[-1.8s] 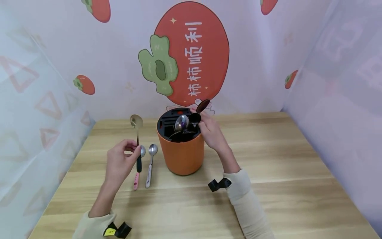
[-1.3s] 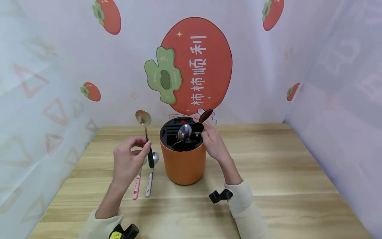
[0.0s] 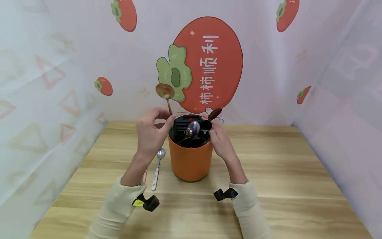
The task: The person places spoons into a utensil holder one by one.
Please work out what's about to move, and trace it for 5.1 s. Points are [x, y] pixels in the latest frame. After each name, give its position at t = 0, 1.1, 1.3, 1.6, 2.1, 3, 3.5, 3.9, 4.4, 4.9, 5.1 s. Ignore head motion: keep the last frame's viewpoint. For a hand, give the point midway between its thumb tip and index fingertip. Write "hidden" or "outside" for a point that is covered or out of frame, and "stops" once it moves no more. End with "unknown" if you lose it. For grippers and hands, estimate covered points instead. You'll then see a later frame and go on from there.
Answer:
gold spoon with dark green handle: [170, 110] [179, 120] [178, 121] [179, 124] [180, 128] [181, 129] [181, 130] [181, 130] hidden hidden hidden
left hand: [170, 116] [178, 132] [178, 132] [177, 133] [177, 132] [177, 132] [173, 132] [165, 132] [157, 141] [151, 151] [148, 154]

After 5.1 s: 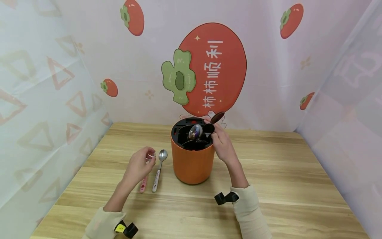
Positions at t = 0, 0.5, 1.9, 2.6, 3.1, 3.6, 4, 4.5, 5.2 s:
steel spoon with pink handle: [146, 177] [146, 177] [148, 169] [150, 163] [153, 161] [156, 155] [159, 149] [162, 139] [164, 127]
left hand: [151, 156] [146, 163] [144, 172] [148, 167] [152, 166] [154, 159] [157, 153] [160, 143] [163, 132]

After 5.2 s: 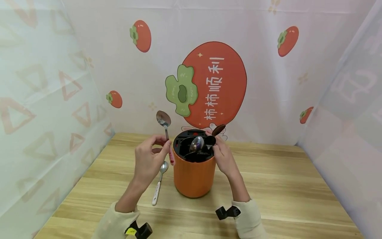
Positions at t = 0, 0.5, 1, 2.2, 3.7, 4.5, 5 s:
steel spoon with pink handle: [168, 138] [171, 129] [176, 130] [185, 150] stops
left hand: [166, 143] [169, 133] [176, 133] [181, 143] [162, 158] [159, 172] [156, 180]

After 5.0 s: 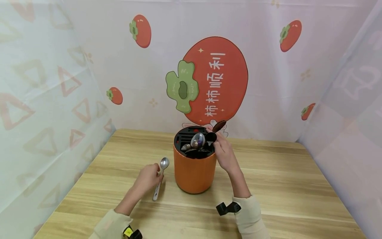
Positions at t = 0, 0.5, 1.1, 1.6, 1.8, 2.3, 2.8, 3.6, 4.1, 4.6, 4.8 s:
steel spoon with white handle: [160, 179] [160, 178] [159, 178] [161, 175] [161, 173] [162, 169] [163, 163] [166, 154] [168, 150] [170, 142] [170, 138]
left hand: [157, 176] [156, 182] [155, 181] [156, 180] [158, 178] [159, 172] [161, 167] [163, 160] [166, 156] [168, 148] [169, 144]

